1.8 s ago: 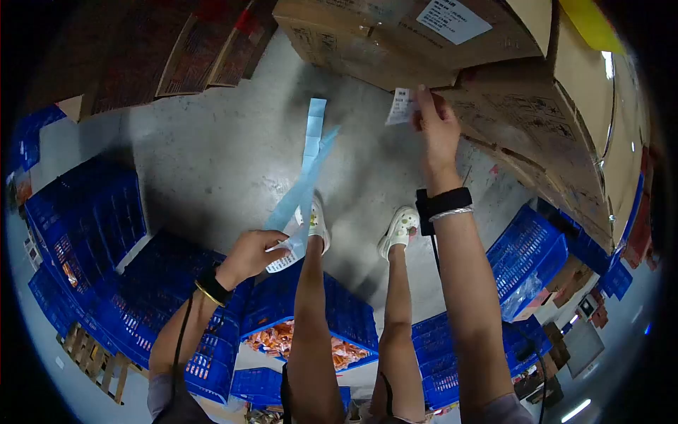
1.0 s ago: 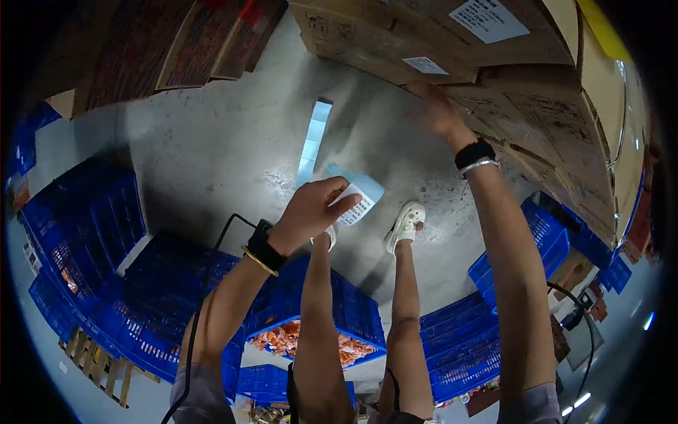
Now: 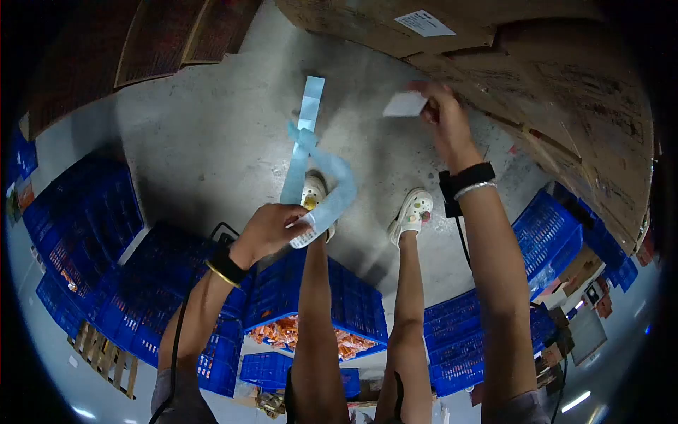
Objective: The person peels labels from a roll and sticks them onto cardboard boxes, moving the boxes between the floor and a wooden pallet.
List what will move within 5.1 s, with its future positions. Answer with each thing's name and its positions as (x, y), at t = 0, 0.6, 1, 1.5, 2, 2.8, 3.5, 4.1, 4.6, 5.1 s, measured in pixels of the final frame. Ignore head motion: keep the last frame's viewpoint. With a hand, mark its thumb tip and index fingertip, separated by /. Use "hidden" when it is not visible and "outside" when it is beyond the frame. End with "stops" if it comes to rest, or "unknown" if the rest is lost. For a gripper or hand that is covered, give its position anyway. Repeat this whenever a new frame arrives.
label strip with blue backing: (312, 225) (324, 219) (322, 210) (381, 221) (512, 335) (475, 328) (504, 318) (508, 308) (526, 292) (547, 306)
white printed label: (405, 104) (386, 49) (391, 42) stops
white printed label: hidden hidden hidden hidden (502, 344) (625, 179) (624, 229) (625, 180) stops
left hand: (311, 229)/(306, 217) (322, 220)/(323, 212) (322, 211)/(319, 202) (394, 214)/(381, 213) (501, 359)/(504, 338) (478, 339)/(475, 321) (505, 329)/(499, 313) (511, 318)/(503, 302) (536, 293)/(517, 291) (542, 311)/(539, 296)
right hand: (423, 82)/(413, 90) (406, 48)/(403, 47) (392, 53)/(399, 54) (396, 218)/(387, 198) (519, 364)/(525, 338) (633, 196)/(629, 201) (632, 234)/(636, 235) (602, 178)/(599, 186) (570, 262)/(564, 233) (558, 308)/(563, 291)

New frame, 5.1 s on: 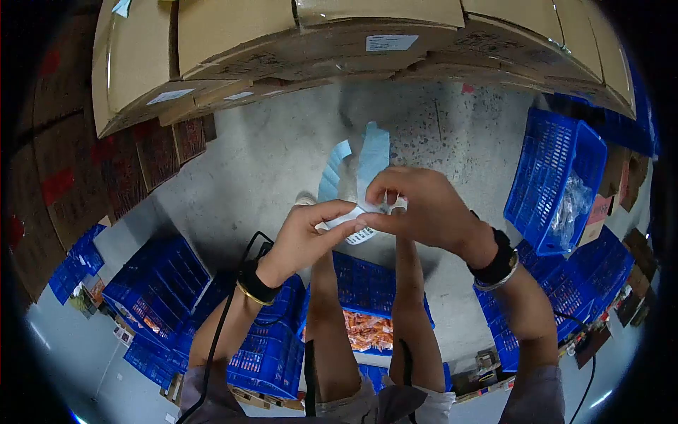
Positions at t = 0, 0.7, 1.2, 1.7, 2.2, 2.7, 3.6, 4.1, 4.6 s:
label strip with blue backing: (360, 220) (335, 226) (343, 209) (346, 206) (345, 208) (346, 214) (361, 202) (348, 198) (347, 202)
white printed label: (350, 216) (392, 86) (398, 75) (390, 91) (390, 64) stops
white printed label: hidden hidden hidden hidden hidden hidden (356, 200) (391, 156) (377, 87)
left hand: (358, 226)/(360, 214) (336, 227)/(336, 212) (342, 213)/(343, 197) (344, 209)/(344, 193) (343, 212)/(343, 195) (347, 216)/(346, 201) (360, 207)/(358, 197) (344, 207)/(343, 201) (346, 207)/(343, 200)
right hand: (370, 218)/(374, 199) (401, 80)/(406, 89) (399, 71)/(411, 77) (398, 85)/(414, 85) (404, 69)/(420, 69) (374, 83)/(369, 72) (367, 206)/(374, 198) (394, 140)/(388, 143) (381, 81)/(393, 80)

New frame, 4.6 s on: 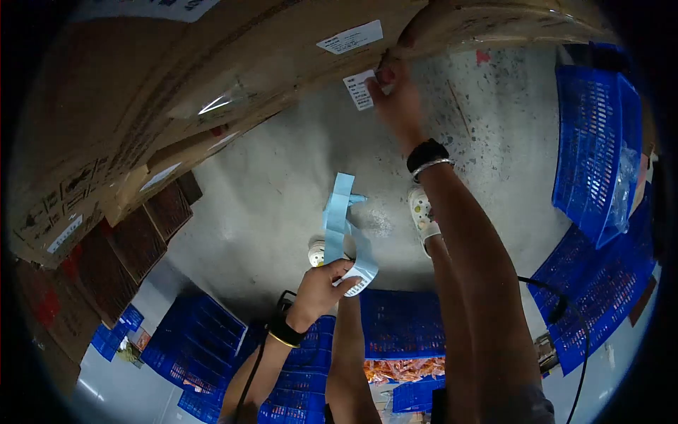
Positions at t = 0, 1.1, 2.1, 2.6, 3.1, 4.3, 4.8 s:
label strip with blue backing: (358, 271) (366, 257) (358, 249) (357, 251) (359, 263) (465, 370) (544, 342)
white printed label: (361, 89) (355, 90) (351, 85) (351, 75) (351, 75) hidden hidden
left hand: (358, 280)/(354, 268) (363, 266)/(360, 253) (358, 256)/(354, 244) (356, 256)/(353, 244) (359, 267)/(355, 255) (453, 390)/(468, 353) (533, 361)/(553, 308)
right hand: (364, 79)/(384, 71) (361, 90)/(380, 83) (353, 85)/(368, 74) (364, 85)/(381, 79) (322, 164)/(319, 154) unknown

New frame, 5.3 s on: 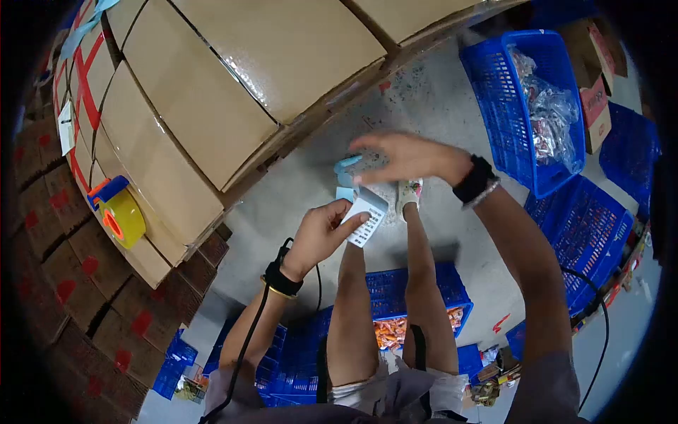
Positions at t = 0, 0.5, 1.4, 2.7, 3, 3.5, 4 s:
label strip with blue backing: (363, 217) (400, 216) (366, 233) (385, 189) (388, 193) (346, 215) (352, 200)
white printed label: (364, 218) (393, 217) (405, 133) (369, 88) stops
white printed label: hidden hidden hidden (398, 175) (385, 187) (392, 124) (356, 101)
left hand: (362, 220)/(354, 221) (400, 221)/(394, 213) (363, 234)/(359, 224) (383, 187)/(383, 186) (387, 197)/(387, 189) (345, 218)/(344, 206) (352, 203)/(350, 192)
right hand: (361, 170)/(362, 150) (414, 219)/(415, 209) (405, 113)/(405, 121) (405, 155)/(403, 149) (392, 186)/(394, 183) (393, 108)/(396, 112) (365, 96)/(373, 80)

